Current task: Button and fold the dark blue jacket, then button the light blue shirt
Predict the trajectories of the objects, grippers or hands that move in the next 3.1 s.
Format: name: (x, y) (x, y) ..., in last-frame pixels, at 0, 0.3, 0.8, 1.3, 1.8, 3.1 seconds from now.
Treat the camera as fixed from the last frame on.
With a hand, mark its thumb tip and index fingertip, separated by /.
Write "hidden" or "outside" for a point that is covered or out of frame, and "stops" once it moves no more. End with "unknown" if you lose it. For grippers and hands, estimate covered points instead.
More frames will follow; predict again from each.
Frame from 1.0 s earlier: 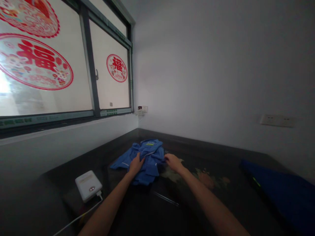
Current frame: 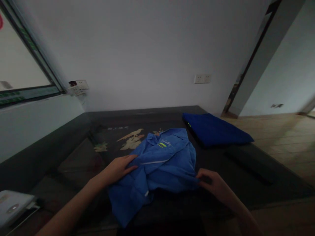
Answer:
light blue short-sleeved shirt: (157, 167) (157, 168) (161, 167) (158, 159) (150, 170) (151, 166)
left hand: (137, 167)/(140, 160) (137, 162)/(140, 151) (186, 146)/(183, 136) (162, 119)/(163, 116) (111, 166)/(117, 161) (119, 141)/(119, 141)
right hand: (195, 180)/(197, 183) (200, 159)/(195, 163) (177, 168)/(176, 154) (174, 175)/(170, 160) (179, 164)/(172, 162) (177, 130)/(180, 128)

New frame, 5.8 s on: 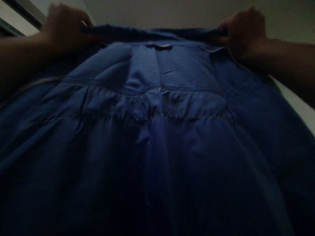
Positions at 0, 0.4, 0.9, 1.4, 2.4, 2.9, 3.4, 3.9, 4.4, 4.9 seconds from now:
light blue short-sleeved shirt: (157, 144) (159, 174) (161, 200) (161, 207) (163, 226) (158, 235) outside (152, 233) outside outside
left hand: (88, 21)/(90, 37) (129, 112)/(124, 110) (138, 156)/(138, 155) (136, 165)/(135, 165) (101, 193)/(102, 190) outside/(63, 233) outside (79, 194)/(76, 194) outside/(189, 234) outside
right hand: (204, 33)/(217, 46) (181, 111)/(186, 112) (178, 154)/(177, 153) (179, 161)/(180, 159) (155, 225)/(147, 218) outside outside outside (174, 198)/(169, 195) (180, 230)/(173, 221)

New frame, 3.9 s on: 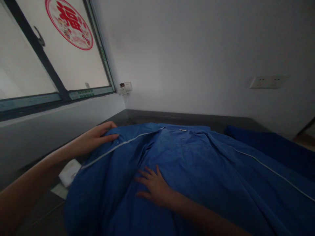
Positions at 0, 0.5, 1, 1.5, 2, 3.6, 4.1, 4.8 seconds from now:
light blue short-sleeved shirt: (175, 178) (191, 192) (204, 196) (205, 196) (202, 198) (205, 197) (204, 197) (202, 200)
left hand: (119, 137)/(118, 136) (207, 203)/(208, 188) outside outside/(197, 220) (159, 181)/(162, 168) unknown
right hand: (137, 192)/(135, 178) (197, 160)/(191, 155) (197, 180)/(191, 171) (195, 171)/(190, 165) (193, 184)/(192, 168) (184, 223)/(175, 206) (195, 231)/(184, 223) (177, 163)/(171, 161)

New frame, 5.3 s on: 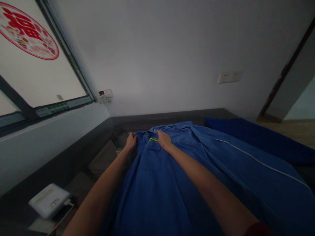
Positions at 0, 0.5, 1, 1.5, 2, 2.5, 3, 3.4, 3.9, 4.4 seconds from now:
light blue short-sleeved shirt: (180, 177) (182, 180) (184, 183) (183, 185) (182, 185) (179, 185) (183, 186) (183, 187) (183, 187) (182, 182)
left hand: (136, 136)/(136, 135) (117, 136)/(114, 133) (146, 150)/(144, 143) (142, 148)/(141, 142) (141, 146)/(140, 142) (140, 148)/(140, 142) (165, 154)/(168, 149) (179, 165)/(183, 157) (195, 153)/(196, 143) (193, 138)/(197, 132)
right hand: (161, 136)/(157, 132) (176, 134)/(175, 130) (161, 146)/(163, 140) (164, 152)/(166, 144) (162, 148)/(164, 141) (171, 156)/(169, 151) (289, 162)/(289, 160) (275, 161)/(278, 163) (236, 178)/(226, 174) (233, 196)/(217, 178)

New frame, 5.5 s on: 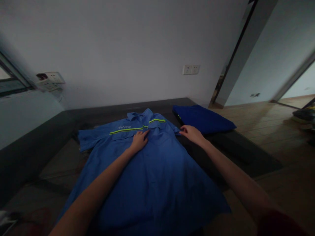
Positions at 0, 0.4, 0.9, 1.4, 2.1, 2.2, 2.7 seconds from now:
left hand: (147, 138)/(149, 130) (148, 138)/(150, 131) (149, 139)/(151, 131) (147, 139)/(149, 133) (125, 135)/(127, 130) (119, 138)/(118, 133) (101, 146)/(94, 145)
right hand: (179, 133)/(180, 131) (184, 124)/(184, 123) (190, 110)/(186, 109) (192, 115)/(187, 113) (177, 133)/(175, 131) (175, 138)/(177, 134) (179, 135)/(178, 131)

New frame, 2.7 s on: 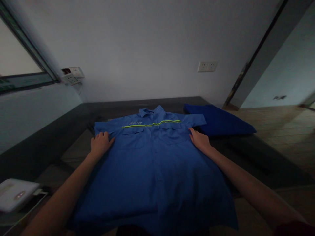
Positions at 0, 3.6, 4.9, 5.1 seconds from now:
right hand: (190, 135)/(190, 130) (222, 163)/(225, 172) (158, 124)/(157, 122) (158, 122)/(158, 120)

